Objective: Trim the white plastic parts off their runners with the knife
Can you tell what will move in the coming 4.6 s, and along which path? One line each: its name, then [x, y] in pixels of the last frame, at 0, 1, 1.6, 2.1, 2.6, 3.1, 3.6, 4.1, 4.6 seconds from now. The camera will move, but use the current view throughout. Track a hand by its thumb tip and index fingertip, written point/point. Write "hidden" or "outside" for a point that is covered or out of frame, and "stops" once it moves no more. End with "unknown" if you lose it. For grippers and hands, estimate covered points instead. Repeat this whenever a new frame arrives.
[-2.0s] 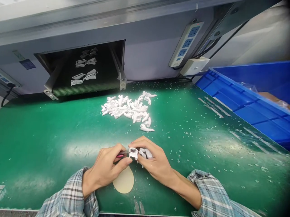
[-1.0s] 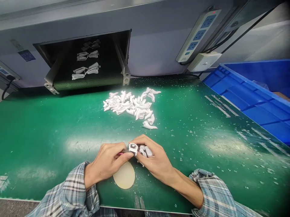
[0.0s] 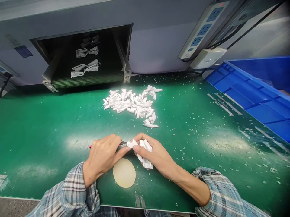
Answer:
pink-handled trimming knife: [121, 144] [124, 144] [125, 145] [110, 131] [109, 140] [121, 140] [122, 141] [122, 149] [108, 134]
left hand: [128, 147]/[117, 148] [126, 145]/[128, 144] [127, 146]/[127, 145] [114, 136]/[113, 134] [119, 136]/[122, 138] [117, 140]/[119, 143] [131, 152]/[120, 146] [130, 156]/[119, 160] [117, 129]/[116, 128]
right hand: [133, 145]/[135, 146] [139, 133]/[131, 136] [138, 136]/[130, 141] [135, 137]/[126, 141] [133, 140]/[124, 139] [133, 140]/[126, 140] [132, 141]/[129, 145] [133, 146]/[127, 146] [136, 146]/[130, 146]

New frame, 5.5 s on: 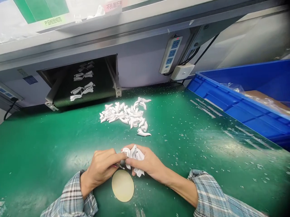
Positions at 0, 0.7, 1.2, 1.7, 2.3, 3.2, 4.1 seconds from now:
pink-handled trimming knife: [119, 165] [118, 163] [121, 162] [114, 154] [116, 153] [119, 154] [119, 153]
left hand: [117, 157]/[124, 155] [127, 164]/[119, 169] [125, 163]/[118, 171] [120, 154]/[118, 151] [121, 155]/[113, 159] [120, 155]/[123, 154] [118, 153]/[117, 152]
right hand: [125, 160]/[122, 153] [130, 158]/[123, 153] [129, 159]/[123, 153] [125, 155]/[122, 150] [124, 156]/[125, 153] [130, 145]/[124, 144] [128, 147]/[126, 151]

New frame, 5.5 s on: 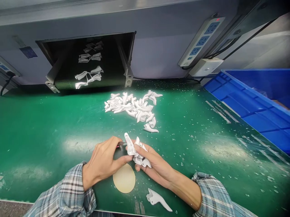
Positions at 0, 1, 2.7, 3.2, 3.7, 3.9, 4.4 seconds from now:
pink-handled trimming knife: [121, 144] [123, 154] [103, 121] [108, 127] [114, 134] [116, 137] [121, 145]
handful of white plastic parts: [140, 155] [141, 154] [173, 163] hidden hidden hidden hidden
curved white plastic part: hidden hidden hidden hidden hidden [131, 138] [135, 144]
left hand: [128, 153]/[121, 147] [132, 161]/[119, 162] [109, 125]/[110, 118] unknown
right hand: [133, 144]/[128, 145] [135, 152]/[125, 147] [177, 155]/[156, 148] unknown

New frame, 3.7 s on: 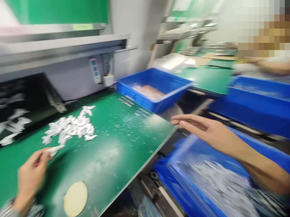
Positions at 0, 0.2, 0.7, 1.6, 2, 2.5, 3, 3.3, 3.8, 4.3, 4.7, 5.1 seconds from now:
pink-handled trimming knife: [52, 167] [55, 168] [60, 172] [67, 175] [62, 178] [62, 171] [63, 170] [63, 171] [66, 168] [69, 169] [65, 167] [53, 174]
curved white plastic part: hidden [71, 159] [69, 162] [70, 168] [70, 166] [71, 166] [72, 167] [73, 167] [71, 161] [71, 161] [69, 163] [66, 162]
right hand: [176, 124]/[169, 121] [97, 153]/[91, 146] [68, 162]/[67, 161] [71, 165]/[64, 166] [70, 170]/[65, 166] [66, 166]/[70, 163] [66, 167]/[72, 164] [67, 167]/[72, 163] [70, 154]/[66, 156] [70, 154]/[66, 156] [69, 157]/[67, 165] [68, 160]/[66, 158]

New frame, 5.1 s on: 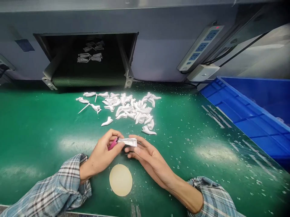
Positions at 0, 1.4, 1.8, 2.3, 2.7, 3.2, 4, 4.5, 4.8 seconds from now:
pink-handled trimming knife: [113, 143] [123, 149] [112, 144] [111, 141] [106, 150] [121, 155] [125, 156] [115, 149] [120, 148]
curved white plastic part: [129, 142] [131, 150] [131, 145] [141, 152] [144, 150] [146, 156] [147, 157] [143, 155] [143, 151]
curved white plastic part: [107, 122] [107, 122] [107, 122] [125, 134] [133, 144] [133, 155] [133, 154] stops
left hand: [124, 143]/[123, 141] [133, 161]/[120, 155] [121, 144]/[114, 146] [116, 139]/[116, 137] [133, 166]/[132, 156] [130, 158]/[119, 161] [130, 158]/[122, 167] [123, 148]/[123, 146] [126, 152]/[117, 152]
right hand: [136, 144]/[129, 137] [134, 147]/[128, 144] [135, 143]/[128, 138] [133, 142]/[127, 140] [131, 144]/[127, 142] [133, 153]/[129, 149] [133, 152]/[129, 149] [131, 150]/[126, 147] [130, 150]/[131, 150]

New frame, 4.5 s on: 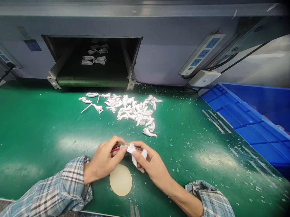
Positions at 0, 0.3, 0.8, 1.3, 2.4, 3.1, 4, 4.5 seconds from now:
pink-handled trimming knife: [116, 149] [121, 148] [122, 149] [124, 146] [115, 136] [120, 143] [122, 148] [112, 151]
curved white plastic part: [144, 156] [144, 152] [144, 153] [140, 156] [138, 160] [138, 157] [139, 158] [138, 160]
left hand: [125, 148]/[124, 146] [127, 152]/[118, 152] [128, 152]/[117, 152] [123, 149]/[124, 149] [118, 141]/[118, 140] [118, 142]/[122, 142] [133, 160]/[119, 154] [125, 150]/[116, 159]
right hand: [132, 150]/[127, 147] [131, 150]/[132, 151] [131, 150]/[133, 151] [138, 141]/[130, 144] [134, 144]/[128, 150] [133, 146]/[126, 146] [135, 148]/[128, 148] [134, 147]/[126, 143]

